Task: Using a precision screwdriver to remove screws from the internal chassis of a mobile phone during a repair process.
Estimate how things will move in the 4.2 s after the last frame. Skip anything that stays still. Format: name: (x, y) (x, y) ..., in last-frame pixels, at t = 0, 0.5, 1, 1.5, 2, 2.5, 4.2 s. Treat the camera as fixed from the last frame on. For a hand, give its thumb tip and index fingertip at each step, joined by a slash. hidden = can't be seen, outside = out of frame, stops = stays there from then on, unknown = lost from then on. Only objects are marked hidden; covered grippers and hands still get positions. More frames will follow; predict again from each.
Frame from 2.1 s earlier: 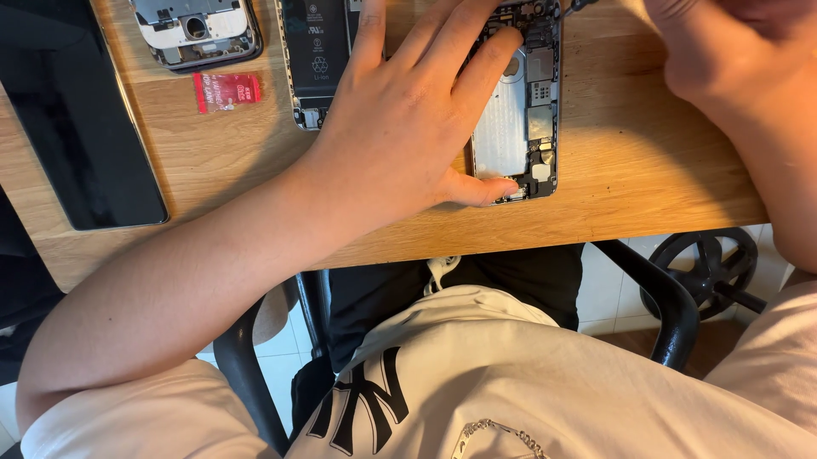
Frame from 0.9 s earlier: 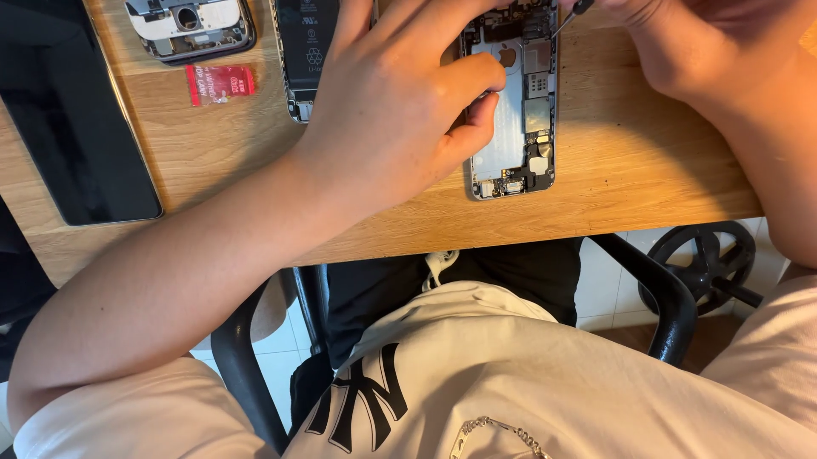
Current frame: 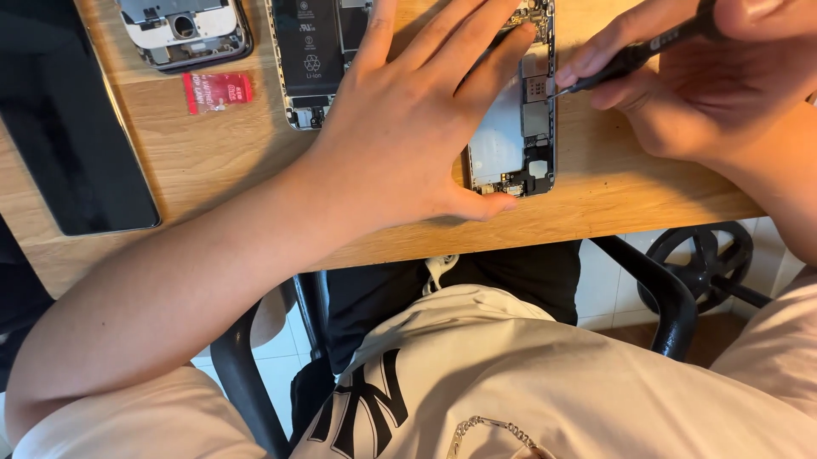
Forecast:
black precision screwdriver: (634, 56) (625, 65) (633, 84) (632, 71) (635, 67) (618, 40) (620, 42)
left hand: (511, 205)/(524, 28) (506, 203)/(523, 29) (512, 201)/(526, 23) (512, 199)/(529, 21) (512, 202)/(528, 23) (514, 195)/(525, 27) (520, 182)/(524, 44)
right hand: (596, 71)/outside (592, 85)/(700, 27) (600, 112)/(711, 67) (611, 106)/(725, 61) (648, 82)/(701, 45) (594, 50)/(596, 63) (600, 52)/(599, 68)

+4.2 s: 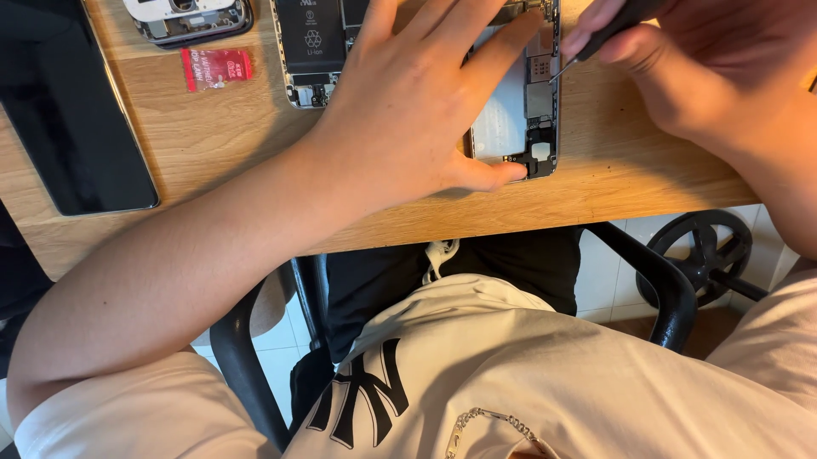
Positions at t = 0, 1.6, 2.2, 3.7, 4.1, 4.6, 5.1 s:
black precision screwdriver: (625, 19) (625, 36) (607, 92) (620, 115) (621, 113) (625, 54) (635, 78)
left hand: (521, 166)/(527, 22) (536, 91)/(514, 90) (496, 95)/(475, 108) (513, 82)/(514, 80) (497, 87)/(512, 87) (524, 128)/(532, 93) (498, 83)/(470, 95)
right hand: (604, 29)/(603, 47) (630, 42)/(587, 55) (583, 127)/(656, 73) (587, 151)/(686, 112) (631, 147)/(680, 116) (594, 75)/(580, 78) (596, 97)/(614, 82)

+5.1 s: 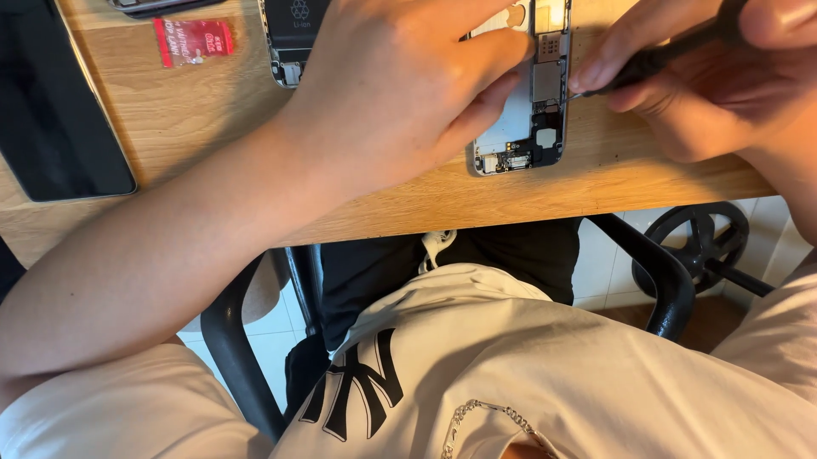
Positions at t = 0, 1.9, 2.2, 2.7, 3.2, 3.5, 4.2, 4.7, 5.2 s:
black precision screwdriver: (654, 60) (650, 72) (651, 93) (649, 64) (655, 59) (625, 91) (632, 131) (625, 123) (625, 118)
left hand: (505, 64)/(474, 76) (497, 92)/(527, 69) (486, 77)/(531, 64) (503, 76)/(507, 74) (516, 83)/(500, 92) (482, 77)/(472, 90) (544, 89)/(514, 94) (524, 94)/(522, 89) (515, 91)/(529, 82)
right hand: (609, 81)/(632, 64) (648, 114)/(689, 70) (666, 122)/(703, 107) (615, 97)/(664, 28) (639, 108)/(586, 101) (591, 127)/(692, 60) (664, 163)/(622, 142) (675, 157)/(634, 120) (653, 142)/(662, 114)

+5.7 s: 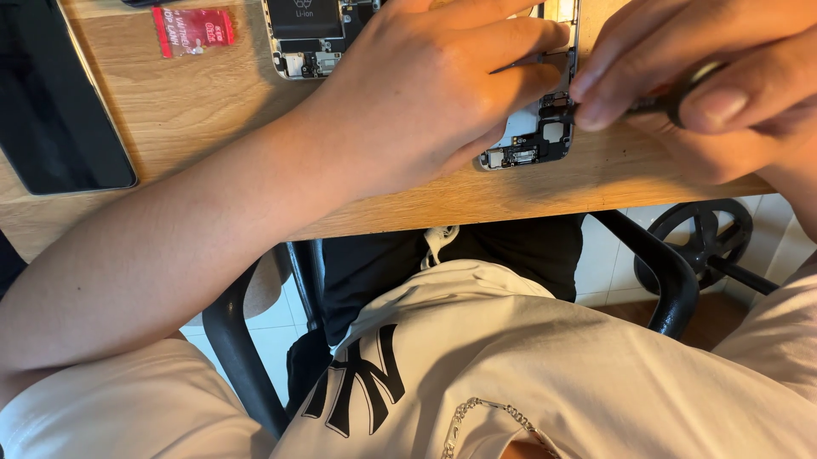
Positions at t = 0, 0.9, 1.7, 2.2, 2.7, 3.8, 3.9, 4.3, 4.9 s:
black precision screwdriver: (641, 106) (677, 56) (607, 134) (601, 150) (604, 140) (670, 39) (669, 74) (607, 119) (606, 160)
left hand: (524, 81)/(542, 77) (514, 60)/(493, 74) (490, 66)/(503, 90) (482, 83)/(477, 116) (514, 77)/(501, 99) (537, 81)/(512, 89) (523, 64)/(499, 76) (506, 80)/(500, 74) (468, 84)/(476, 109)
right hand: (686, 137)/(700, 110) (647, 88)/(612, 71) (647, 155)/(547, 141) (673, 190)/(593, 137) (612, 191)/(654, 163) (660, 43)/(632, 49) (642, 113)/(604, 82) (637, 125)/(541, 136) (614, 192)/(615, 183)

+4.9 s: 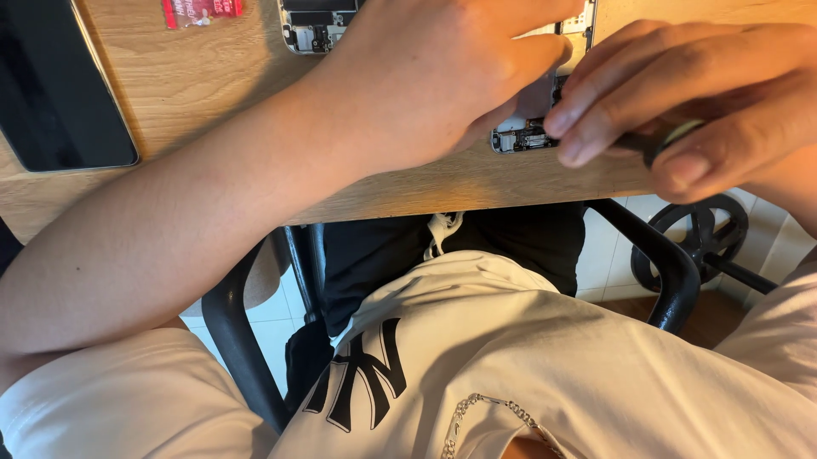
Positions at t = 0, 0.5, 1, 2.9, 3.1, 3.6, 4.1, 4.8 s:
black precision screwdriver: (625, 140) (627, 131) (615, 128) (685, 26) (645, 105) (625, 123) (628, 154) (627, 138)
left hand: (480, 65)/(490, 90) (497, 67)/(506, 76) (499, 63)/(506, 79) (512, 38)/(504, 49) (509, 50)/(521, 36) (521, 71)/(543, 55) (496, 84)/(536, 56) (506, 72)/(528, 60)
right hand: (631, 175)/(636, 163) (642, 175)/(620, 136) (601, 180)/(674, 146) (658, 50)/(622, 48) (648, 127)/(637, 105) (600, 159)/(643, 133) (689, 197)/(628, 143) (640, 180)/(688, 155)

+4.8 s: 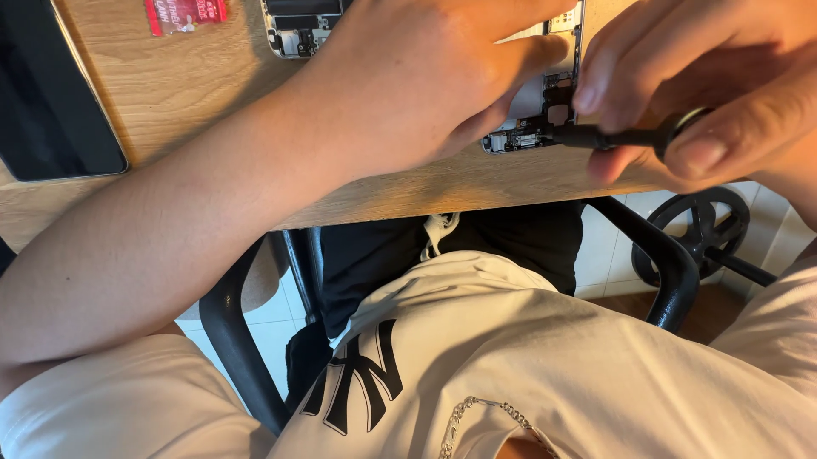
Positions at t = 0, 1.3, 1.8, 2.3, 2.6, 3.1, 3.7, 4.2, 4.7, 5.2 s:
black precision screwdriver: (620, 138) (624, 111) (671, 55) (678, 54) (625, 118) (610, 135) (629, 158) (621, 145) (610, 144) (654, 72)
left hand: (498, 73)/(520, 61) (515, 66)/(522, 78) (520, 92)/(538, 82) (515, 46)/(488, 45) (522, 52)/(504, 37) (516, 69)/(507, 58) (494, 61)/(498, 64) (503, 57)/(491, 71) (492, 59)/(497, 70) (509, 72)/(512, 62)
right hand: (634, 179)/(681, 154) (672, 106)/(555, 134) (623, 83)/(602, 69) (632, 82)/(609, 69) (609, 152)/(612, 121) (623, 163)/(581, 139) (664, 204)/(655, 188) (663, 187)/(660, 170) (638, 171)/(588, 138) (621, 121)/(586, 105)

